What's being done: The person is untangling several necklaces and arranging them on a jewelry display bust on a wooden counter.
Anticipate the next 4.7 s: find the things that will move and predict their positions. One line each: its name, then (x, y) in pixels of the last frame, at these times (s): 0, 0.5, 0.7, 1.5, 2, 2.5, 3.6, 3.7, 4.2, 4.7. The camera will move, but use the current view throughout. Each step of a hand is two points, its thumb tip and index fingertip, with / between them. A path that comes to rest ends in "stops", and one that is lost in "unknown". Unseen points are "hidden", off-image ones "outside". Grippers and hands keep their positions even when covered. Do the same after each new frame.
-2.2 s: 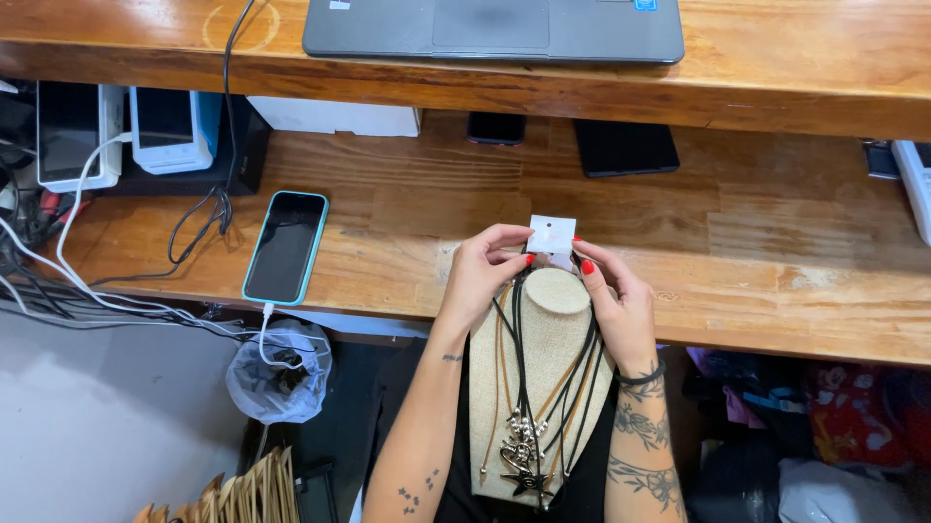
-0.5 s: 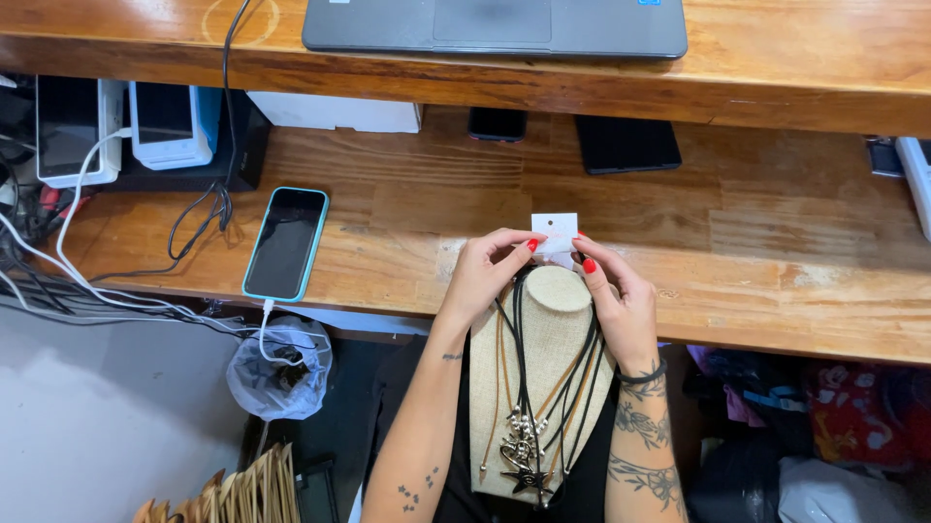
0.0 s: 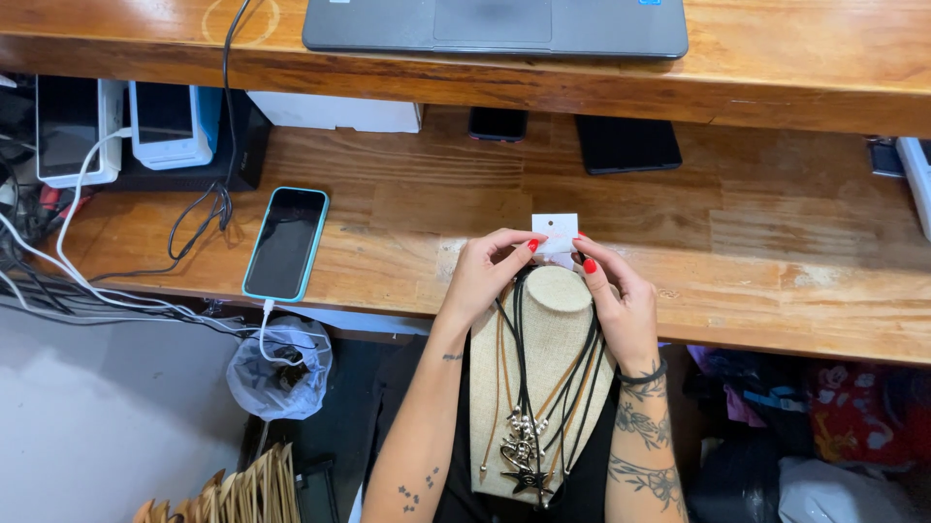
black cord necklace with gold heart pendant and white tag: (537, 370) (537, 371) (537, 371) (540, 365) (555, 388) (561, 418) (626, 423) (623, 415) (594, 255) (593, 208)
left hand: (535, 245)/(545, 235) (536, 245)/(546, 236) (535, 245)/(545, 235) (533, 246)/(536, 226) (559, 311)/(574, 299) (566, 386)/(563, 328) outside (547, 520)/(578, 506) (495, 277)/(486, 292) (529, 198)/(517, 202)
right hand: (588, 259)/(574, 241) (588, 259)/(574, 241) (587, 260)/(574, 241) (605, 262)/(594, 235) (607, 318)/(615, 283) (607, 366)/(618, 355) (748, 352)/(759, 348) (751, 331)/(763, 322) (754, 246)/(765, 237) (709, 220)/(719, 225)

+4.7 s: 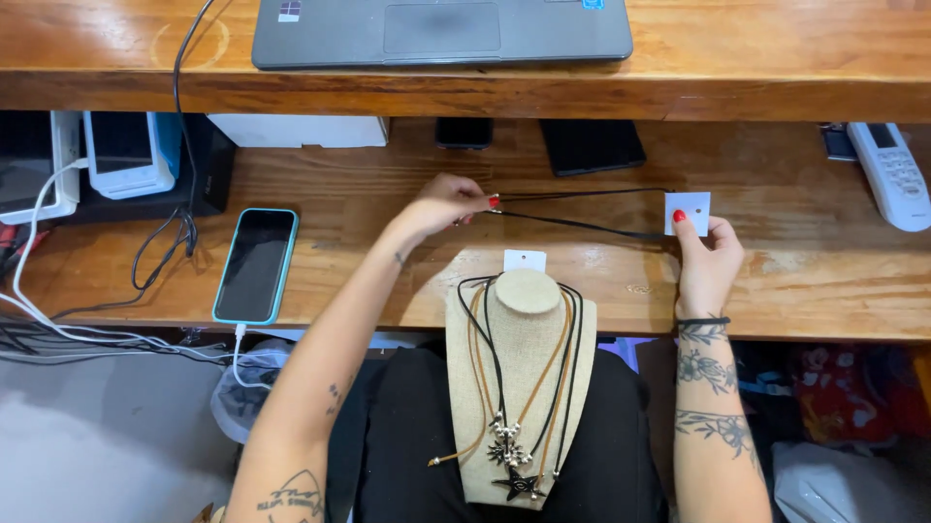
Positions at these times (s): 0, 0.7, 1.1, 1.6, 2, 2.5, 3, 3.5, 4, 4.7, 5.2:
black cord necklace with gold heart pendant and white tag: (560, 208) (555, 205) (554, 207) (552, 206) (541, 209) stops
black cord necklace with starfish pendant and white tag: (529, 384) (529, 384) (529, 384) (529, 384) (529, 384) (515, 386) (519, 386) (517, 383) (509, 377) (460, 385) (514, 425)
left hand: (498, 203)/(487, 207) (514, 206)/(502, 209) (517, 209)/(499, 206) (494, 210)/(487, 211) (505, 250)/(491, 264) (530, 268)/(529, 259) (522, 274)/(531, 268) (534, 268)/(525, 271) (535, 241)/(541, 233) (561, 221)/(572, 174) (611, 258)/(634, 224)
right hand: (673, 212)/(684, 217) (690, 192)/(717, 186) (690, 197)/(711, 190) (713, 195)/(724, 188) (720, 197)/(728, 191) (725, 198)/(732, 190) (726, 198)/(733, 191) (725, 199)/(732, 191) (727, 199)/(733, 190) (673, 215)/(666, 185) (669, 382)/(518, 310)

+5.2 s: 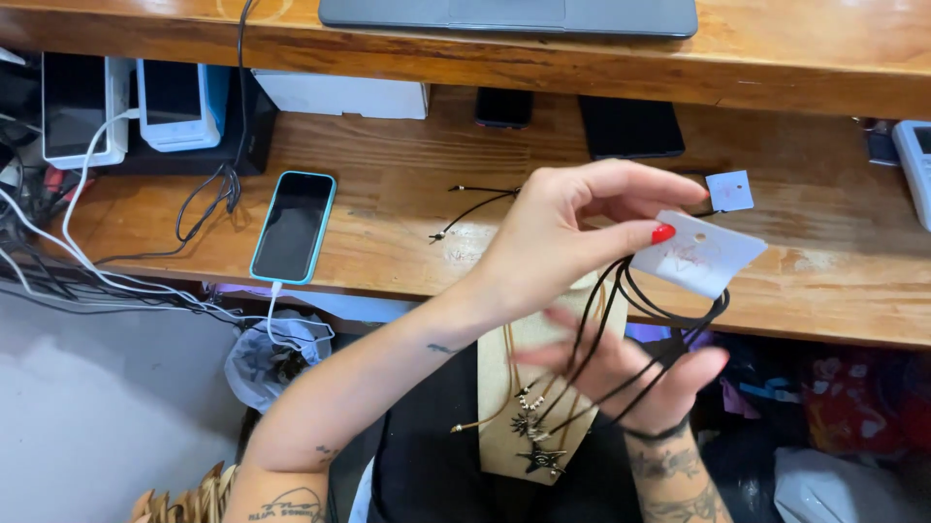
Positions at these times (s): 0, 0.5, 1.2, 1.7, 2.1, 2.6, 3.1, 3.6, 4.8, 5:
black cord necklace with starfish pendant and white tag: (611, 356) (659, 334) (562, 214) (521, 199) (522, 197) (519, 196) (517, 193) stops
brown cord necklace with sun pendant: (532, 381) (532, 381) (532, 381) (532, 381) (532, 381) (532, 381) (532, 381) (532, 381) (542, 355) (543, 354)
left hand: (669, 231)/(697, 199) (637, 133)/(665, 65) (433, 144)/(431, 110) (390, 151)/(382, 128) (396, 144)/(388, 125) (389, 149)/(383, 130) (391, 155)/(384, 139) (390, 159)/(383, 142) (532, 254)/(545, 235) (548, 252)/(568, 241)
right hand: (713, 358)/(560, 283) outside (636, 263)/(634, 301) (594, 246)/(583, 257) (621, 260)/(595, 240) (625, 237)/(601, 223) (630, 230)/(608, 215) (595, 249)/(591, 224) (584, 260)/(578, 223) (567, 266)/(559, 239)

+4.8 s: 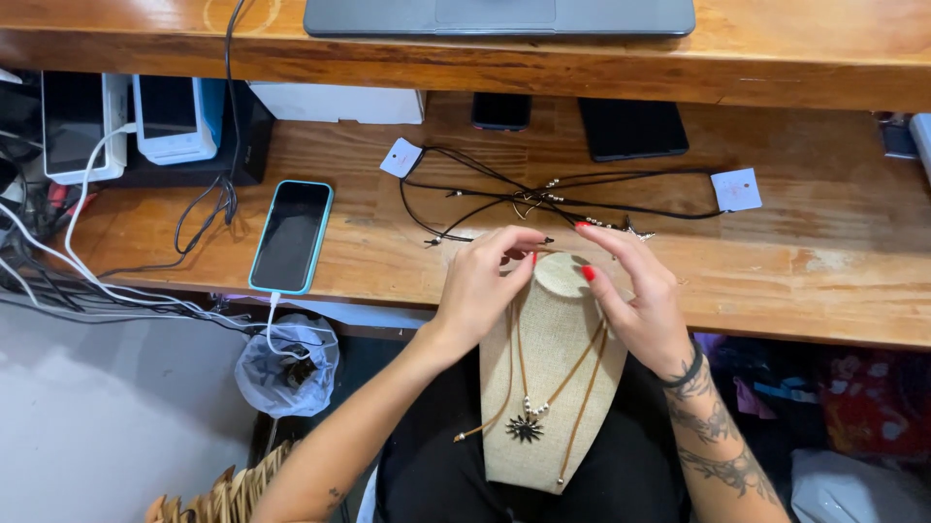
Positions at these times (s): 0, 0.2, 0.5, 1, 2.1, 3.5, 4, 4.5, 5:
brown cord necklace with sun pendant: (545, 363) (545, 364) (562, 379) (705, 400) (686, 261) (684, 252) stops
left hand: (534, 260)/(547, 240) (550, 258)/(569, 247) (583, 325)/(585, 263) (642, 483)/(673, 503) (601, 269)/(581, 264) (488, 197)/(513, 213) (482, 202)/(504, 213) stops
right hand: (587, 266)/(580, 227) (570, 272)/(561, 245) (606, 311)/(596, 310) (857, 318)/(830, 315) (793, 232)/(786, 238) (884, 241)/(837, 247) (826, 228)/(816, 239) (766, 234)/(779, 239) (799, 230)/(807, 231)

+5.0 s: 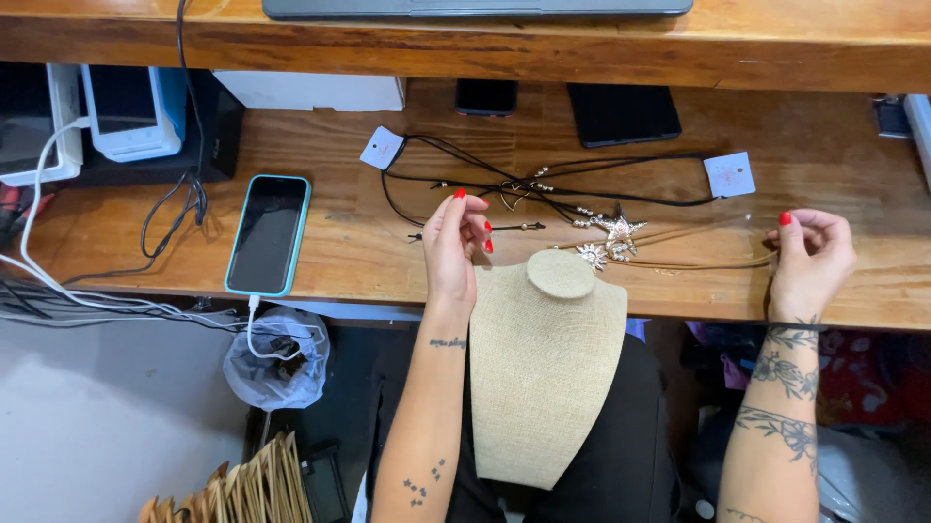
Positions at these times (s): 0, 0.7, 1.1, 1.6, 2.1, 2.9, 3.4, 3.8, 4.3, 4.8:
brown cord necklace with sun pendant: (678, 244) (679, 245) (691, 234) (842, 176) (788, 502) (549, 374) (547, 352) (554, 355) stops
left hand: (461, 198)/(483, 209) (462, 198)/(484, 210) (461, 200)/(483, 210) (453, 197)/(476, 204) (633, 482)/(670, 347) (524, 452)/(535, 435) (498, 449)/(508, 430) (489, 461)/(495, 466) (528, 495)/(495, 498) (356, 196)/(361, 193)
right hand: (788, 214)/(796, 216) (786, 215)/(785, 212) (799, 181)/(795, 167) (918, 45)/(883, 56) unknown

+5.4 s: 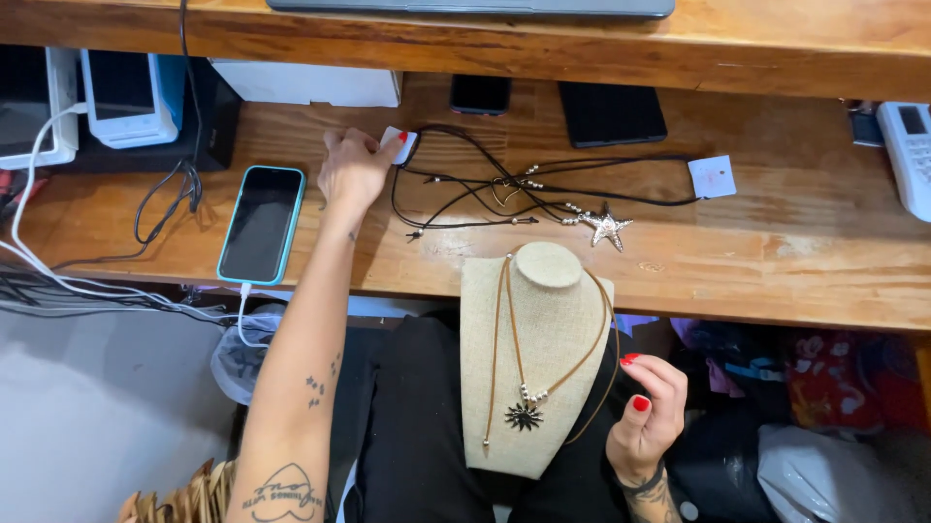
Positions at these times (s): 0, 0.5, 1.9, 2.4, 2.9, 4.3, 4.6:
black cord necklace with starfish pendant and white tag: (495, 182) (495, 183) (633, 172) (709, 218) (821, 285) (548, 340) (543, 345)
left hand: (403, 140)/(376, 151) (404, 158)/(382, 157) (668, 82)/(659, 95) unknown
right hand: (643, 399)/(630, 365) (646, 394)/(631, 364) (648, 383)/(630, 358) (659, 376)/(647, 347) (906, 360)/(738, 238) (540, 446)/(494, 402) (523, 467)/(489, 419)

